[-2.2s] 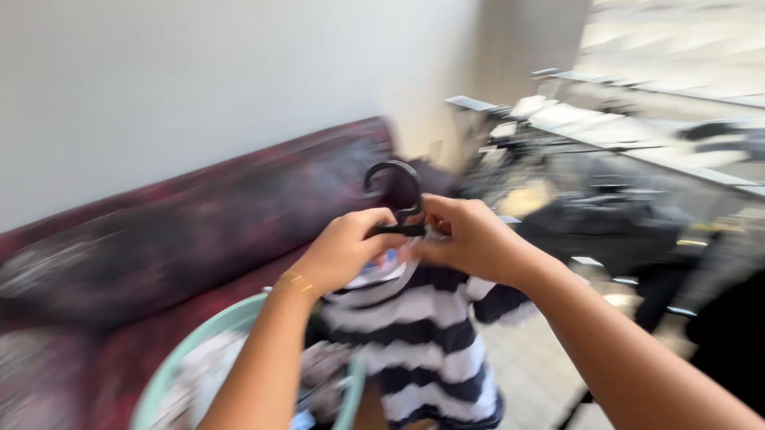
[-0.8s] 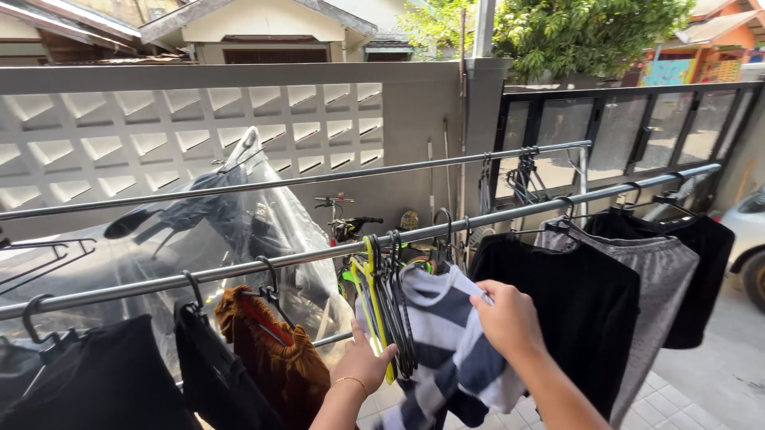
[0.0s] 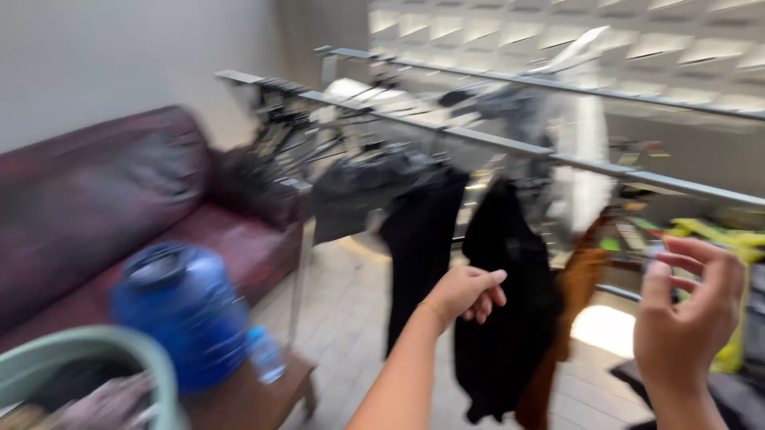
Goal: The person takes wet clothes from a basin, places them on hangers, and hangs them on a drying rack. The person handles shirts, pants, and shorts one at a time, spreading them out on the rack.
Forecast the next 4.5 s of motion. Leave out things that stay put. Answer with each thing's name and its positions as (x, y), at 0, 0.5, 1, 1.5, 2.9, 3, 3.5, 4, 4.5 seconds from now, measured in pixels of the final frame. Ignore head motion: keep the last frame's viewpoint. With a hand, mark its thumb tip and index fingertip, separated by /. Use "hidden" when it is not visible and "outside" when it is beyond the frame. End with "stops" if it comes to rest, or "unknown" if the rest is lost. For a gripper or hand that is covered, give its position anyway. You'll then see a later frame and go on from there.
bundle of mixed wet clothes: (96, 404) (96, 404) outside outside outside outside outside outside outside
left hand: (505, 278)/(502, 307) outside outside outside outside outside (57, 406)/(59, 378) outside outside
right hand: (680, 278)/(693, 253) (189, 377)/(185, 362) outside/(43, 409) outside outside outside/(83, 424) outside (124, 396)/(144, 392) (62, 391)/(96, 412)

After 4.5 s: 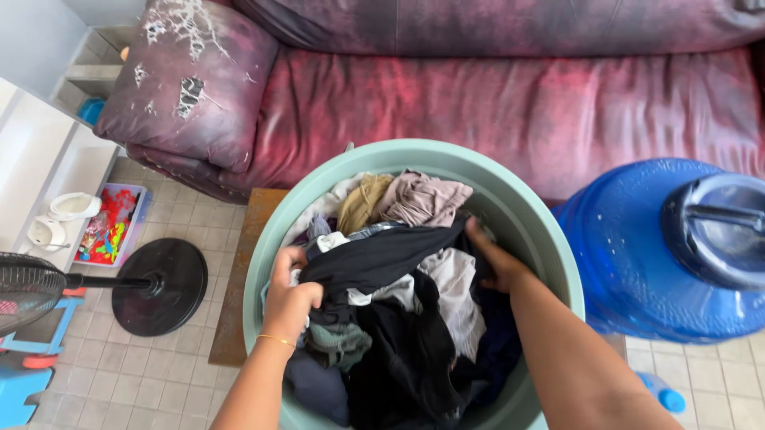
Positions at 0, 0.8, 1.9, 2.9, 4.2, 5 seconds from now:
grey patterned shirt: (454, 296) (441, 302) (407, 220) (325, 87) hidden hidden
bundle of mixed wet clothes: (377, 239) (378, 234) (296, 261) (296, 261) hidden hidden
left hand: (314, 300)/(304, 252) (341, 273)/(298, 250) (287, 318)/(300, 328) outside unknown
right hand: (470, 221)/(463, 245) (462, 237)/(470, 253) (421, 329)/(413, 320) (516, 15)/(507, 14) unknown

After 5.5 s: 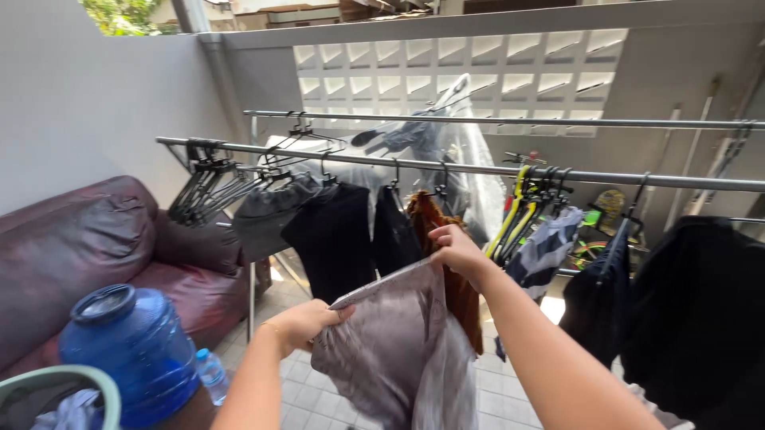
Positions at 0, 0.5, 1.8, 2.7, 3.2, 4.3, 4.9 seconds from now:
yellow plastic hanger: (512, 217) (512, 219) (433, 295) (371, 293) (463, 305) outside outside
grey patterned shirt: (400, 352) (353, 361) (363, 333) (376, 397) outside outside outside
black long-sleeved top: (699, 317) (699, 317) (699, 317) (699, 317) (699, 317) (699, 317) outside
left hand: (348, 313)/(346, 324) (353, 322)/(360, 319) (363, 217)/(427, 219) (387, 299)/(390, 271) (436, 333)/(438, 310) outside outside
right hand: (431, 264)/(428, 242) (495, 255)/(506, 253) (490, 250)/(475, 278) (378, 239)/(386, 277) (468, 213)/(479, 274) outside outside

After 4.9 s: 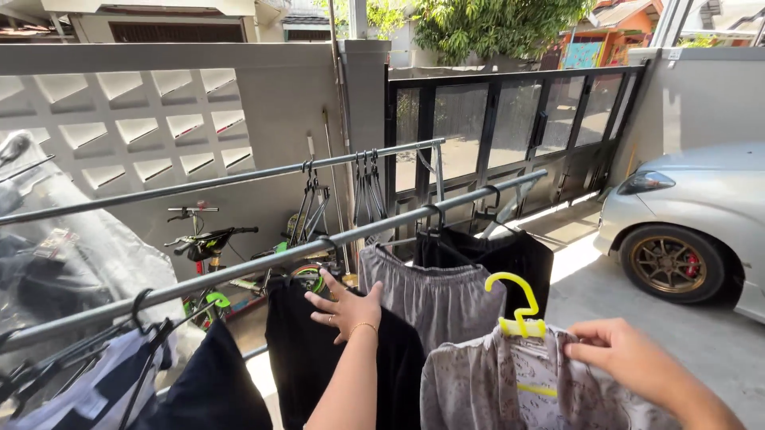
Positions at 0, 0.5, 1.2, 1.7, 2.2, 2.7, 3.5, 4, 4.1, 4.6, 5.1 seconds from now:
yellow plastic hanger: (526, 340) (386, 255) (346, 255) hidden hidden hidden hidden hidden hidden hidden hidden
grey patterned shirt: (526, 388) (401, 319) (360, 360) hidden hidden hidden hidden hidden hidden hidden hidden
black long-sleeved top: (329, 358) (296, 332) (292, 387) stops
left hand: (382, 281)/(322, 271) (322, 303)/(288, 270) (239, 379)/(247, 385) outside unknown
right hand: (565, 347)/(550, 353) (408, 271)/(401, 270) (337, 291)/(338, 278) outside unknown

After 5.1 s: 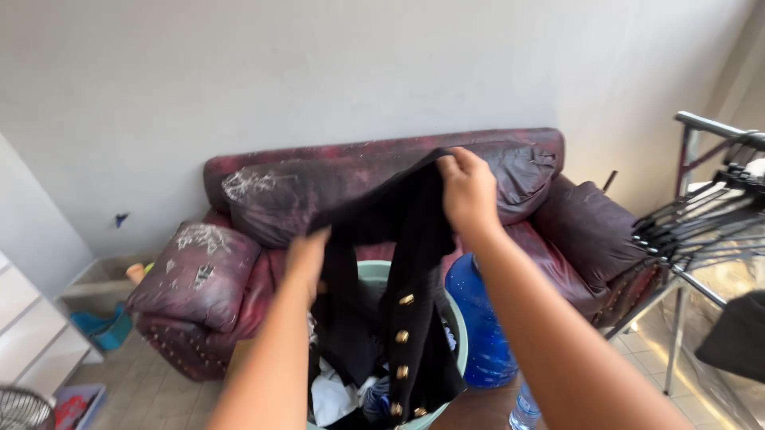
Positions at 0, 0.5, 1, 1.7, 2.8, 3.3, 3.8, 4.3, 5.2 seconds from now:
black cardigan with gold buttons: (394, 275) (366, 121) (392, 310) outside outside hidden hidden hidden hidden
left hand: (338, 227)/(333, 239) (276, 36)/(247, 19) (237, 63)/(222, 85) (567, 304)/(577, 308) outside unknown
right hand: (445, 161)/(434, 158) outside outside unknown

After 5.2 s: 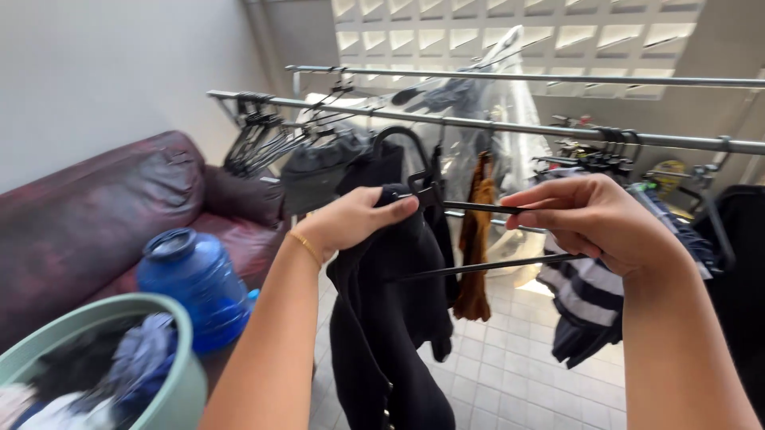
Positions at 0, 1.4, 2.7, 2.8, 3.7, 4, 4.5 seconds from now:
black cardigan with gold buttons: (382, 334) (235, 374) (266, 378) (291, 375) (491, 396) outside outside
black plastic hanger: (436, 221) (261, 275) (346, 267) (344, 260) (528, 306) (736, 340) outside
left hand: (414, 208)/(413, 207) (248, 273)/(254, 249) (187, 277)/(194, 256) (225, 341)/(248, 308) (520, 296)/(520, 291) (724, 322)/(706, 313) outside
right hand: (526, 229)/(506, 212) (202, 291)/(214, 256) (378, 168)/(382, 223) (373, 155)/(379, 217) (560, 338)/(552, 327) (757, 364)/(751, 357) unknown

